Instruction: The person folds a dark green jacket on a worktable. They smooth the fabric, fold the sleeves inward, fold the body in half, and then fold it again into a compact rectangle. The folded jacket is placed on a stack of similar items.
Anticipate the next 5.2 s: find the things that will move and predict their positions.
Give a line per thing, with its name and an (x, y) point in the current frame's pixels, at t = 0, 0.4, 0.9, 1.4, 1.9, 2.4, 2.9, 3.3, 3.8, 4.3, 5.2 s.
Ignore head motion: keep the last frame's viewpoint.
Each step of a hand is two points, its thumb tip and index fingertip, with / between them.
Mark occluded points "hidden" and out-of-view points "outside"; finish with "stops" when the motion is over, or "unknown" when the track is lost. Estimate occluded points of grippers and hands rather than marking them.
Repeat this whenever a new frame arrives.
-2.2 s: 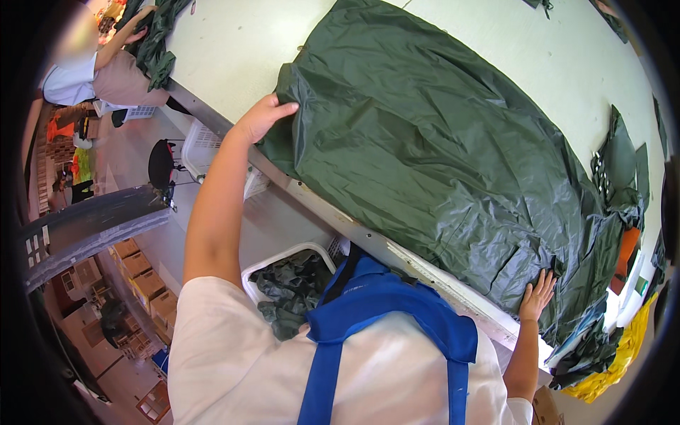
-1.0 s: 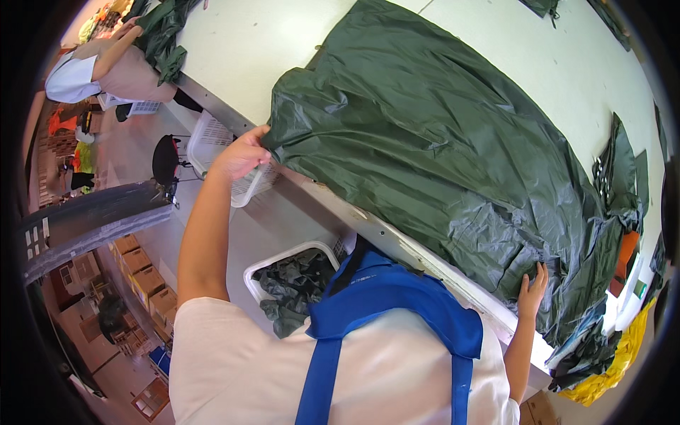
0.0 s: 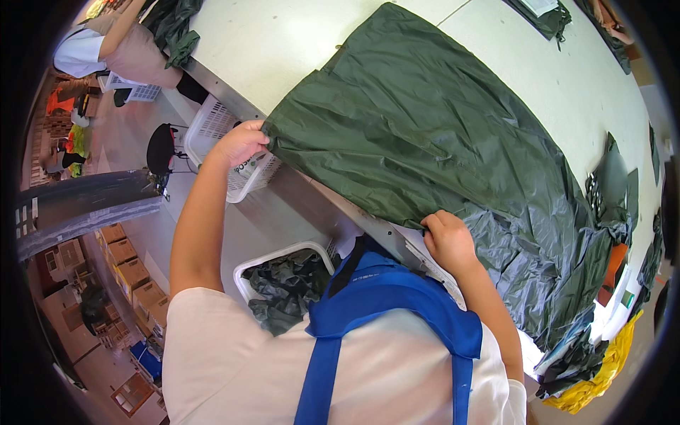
dark green jacket: (446, 175) (445, 162) (448, 145) (444, 151) (418, 146) (409, 152) (398, 150) (438, 159) (456, 166) (466, 176) (480, 216)
left hand: (267, 131)/(281, 131) (287, 131)/(295, 142) (290, 141)/(292, 141) (284, 141)/(290, 144) (267, 143)/(281, 163) (279, 165)/(299, 159) (259, 103)/(275, 107) (290, 120)/(284, 125) (336, 78)/(326, 76) (457, 173)/(470, 158) (572, 260)/(585, 247)
right hand: (429, 232)/(428, 226) (433, 215)/(434, 210) (434, 208)/(435, 203) (380, 133)/(363, 117) (317, 108)/(305, 109) (365, 89)/(339, 93) (398, 121)/(388, 87) (499, 205)/(504, 199) (515, 216)/(525, 206) (514, 246)/(534, 243) (621, 229)/(627, 218)

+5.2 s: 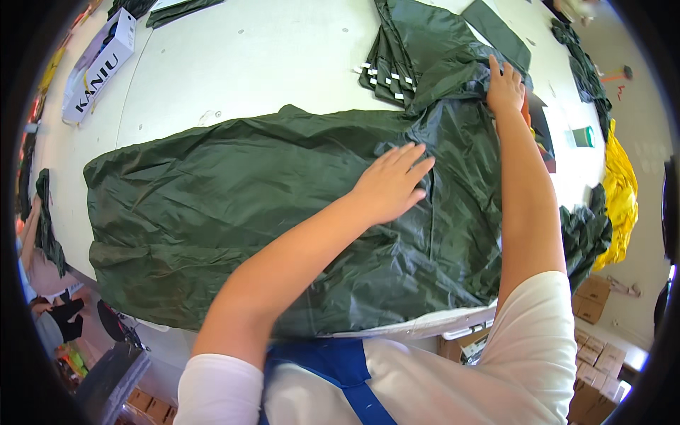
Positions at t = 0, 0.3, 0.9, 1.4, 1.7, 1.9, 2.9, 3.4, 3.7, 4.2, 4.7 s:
dark green jacket: (313, 212) (315, 214) (295, 227) (424, 271) stops
crumpled dark green garment: (584, 234) (584, 234) (584, 234) (584, 234) (584, 234) (584, 234) (558, 246) (538, 313) (511, 366) outside outside
left hand: (415, 195)/(424, 162) (418, 174)/(421, 143) (223, 218)/(255, 202) (221, 284)/(228, 246) outside outside (508, 405)/(508, 403) (488, 423)/(488, 418) (438, 395)/(434, 386) (366, 370)/(373, 364) (354, 374)/(354, 364)
right hand: (495, 79)/(491, 59) (492, 50)/(490, 44) (465, 202)/(471, 170) (464, 420)/outside outside outside (583, 255)/(587, 258) unknown

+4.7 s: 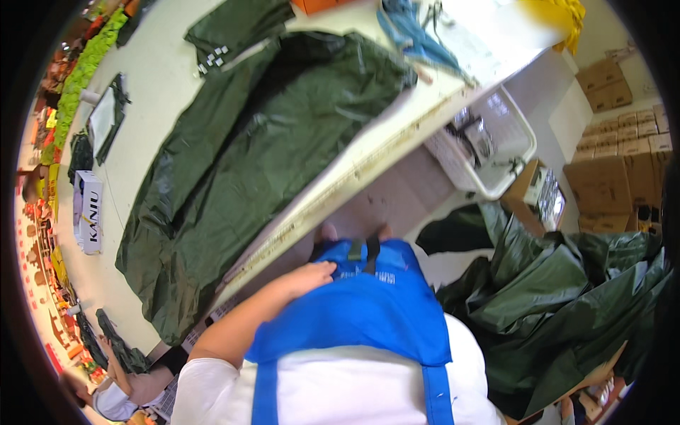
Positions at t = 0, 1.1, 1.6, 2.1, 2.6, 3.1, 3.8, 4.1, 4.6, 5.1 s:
crumpled dark green garment: (547, 303) (511, 350) (498, 379) (496, 379) (494, 379) (490, 384) (609, 290) (554, 95) (471, 6) outside
green fabric strap: (355, 250) (399, 246) (462, 261) (507, 240) (552, 213) (594, 184) hidden (95, 24) outside hidden
left hand: (332, 274)/(336, 265) (381, 244)/(379, 243) (461, 234)/(463, 235) unknown
right hand: (599, 341)/(606, 340) (544, 400)/(552, 397) (518, 418)/(527, 417) (507, 421)/(514, 419) (503, 416)/(511, 420) (508, 409)/(515, 413) unknown

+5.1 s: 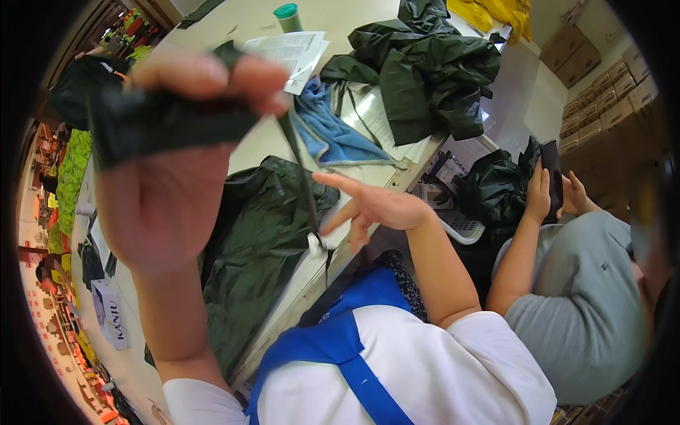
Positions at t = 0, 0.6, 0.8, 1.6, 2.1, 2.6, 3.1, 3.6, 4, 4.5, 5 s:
dark green jacket: (250, 250) (250, 250) (250, 250) (250, 250) (251, 281) (244, 281) (232, 304) (189, 330) (187, 325) (229, 298) (214, 308)
green fabric strap: (287, 133) (282, 285) (398, 135) (278, 179) stops
left hand: (93, 144)/(180, 104) (254, 348)/(266, 341) (317, 331)/(335, 304) (220, 275)/(195, 257) (188, 269)/(181, 258) (201, 215)/(195, 210) (175, 330)/(178, 330) (169, 341)/(161, 336) (164, 341)/(161, 338) (168, 331)/(162, 321) (160, 302)/(155, 297)
right hand: (372, 172)/(326, 175) (369, 111)/(350, 129) (392, 14)/(377, 28) (273, 153)/(255, 126) (283, 183)/(266, 180) (247, 210)/(244, 196) (212, 216)/(203, 201) (156, 308)/(149, 297) (151, 306)/(146, 300) (174, 252)/(167, 237) (214, 204)/(203, 196)

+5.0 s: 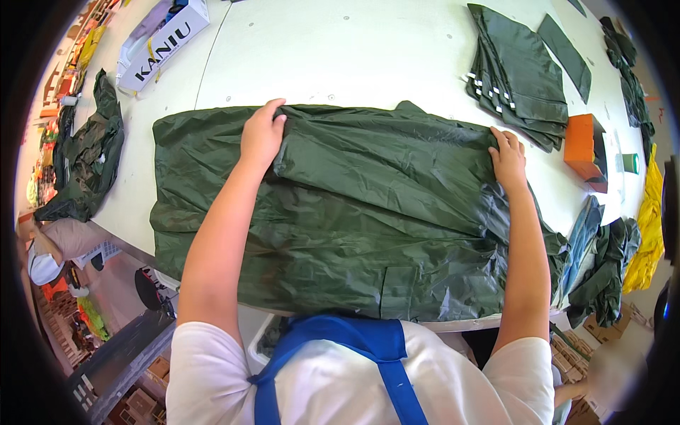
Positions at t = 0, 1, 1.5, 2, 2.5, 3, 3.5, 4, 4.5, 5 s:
dark green jacket: (351, 212) (347, 217) (372, 204) (370, 264) (404, 263) (339, 245) (315, 236) (342, 232) (363, 285) (490, 266)
left hand: (282, 118)/(281, 102) (284, 187)/(281, 158) (291, 116)/(304, 91) (278, 294)/(278, 283) (312, 275)/(308, 246) (322, 277)/(321, 250) (229, 227)/(210, 202) (176, 235)/(169, 227) (33, 227)/(33, 185) (568, 293)/(585, 271)
right hand: (493, 151)/(493, 130) (489, 199)/(495, 178) (495, 142)/(491, 128) (471, 315)/(470, 310) (552, 246)/(550, 235) (463, 279)/(471, 237) (396, 274)/(396, 249) (369, 283)/(390, 253) (346, 296)/(362, 267) (364, 294)/(362, 271)

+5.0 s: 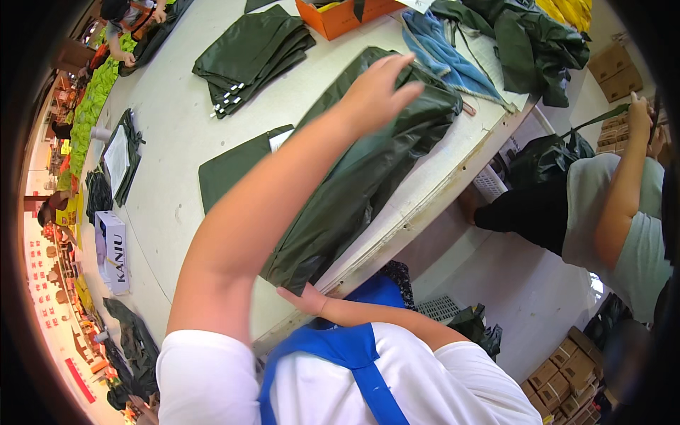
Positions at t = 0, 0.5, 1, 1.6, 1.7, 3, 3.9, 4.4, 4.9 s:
dark green jacket: (356, 175) (341, 174) (347, 186) (339, 216) (340, 216) (345, 225) (332, 237) (381, 191) (404, 201)
left hand: (410, 92)/(399, 55) (310, 304)/(281, 275) (289, 309)/(293, 281) (269, 324)/(242, 308) (269, 323)/(242, 308) (306, 287)/(289, 260) (230, 294)/(230, 283) (431, 163)/(416, 152) (355, 259)/(326, 232)
right hand: (278, 293)/(275, 279) (340, 289)/(331, 274) (443, 86)/(448, 87) (443, 149)/(442, 155) (438, 152)/(440, 159) (379, 186)/(382, 150) (300, 248)/(302, 218) (349, 211)/(330, 203) (391, 248)/(383, 238)

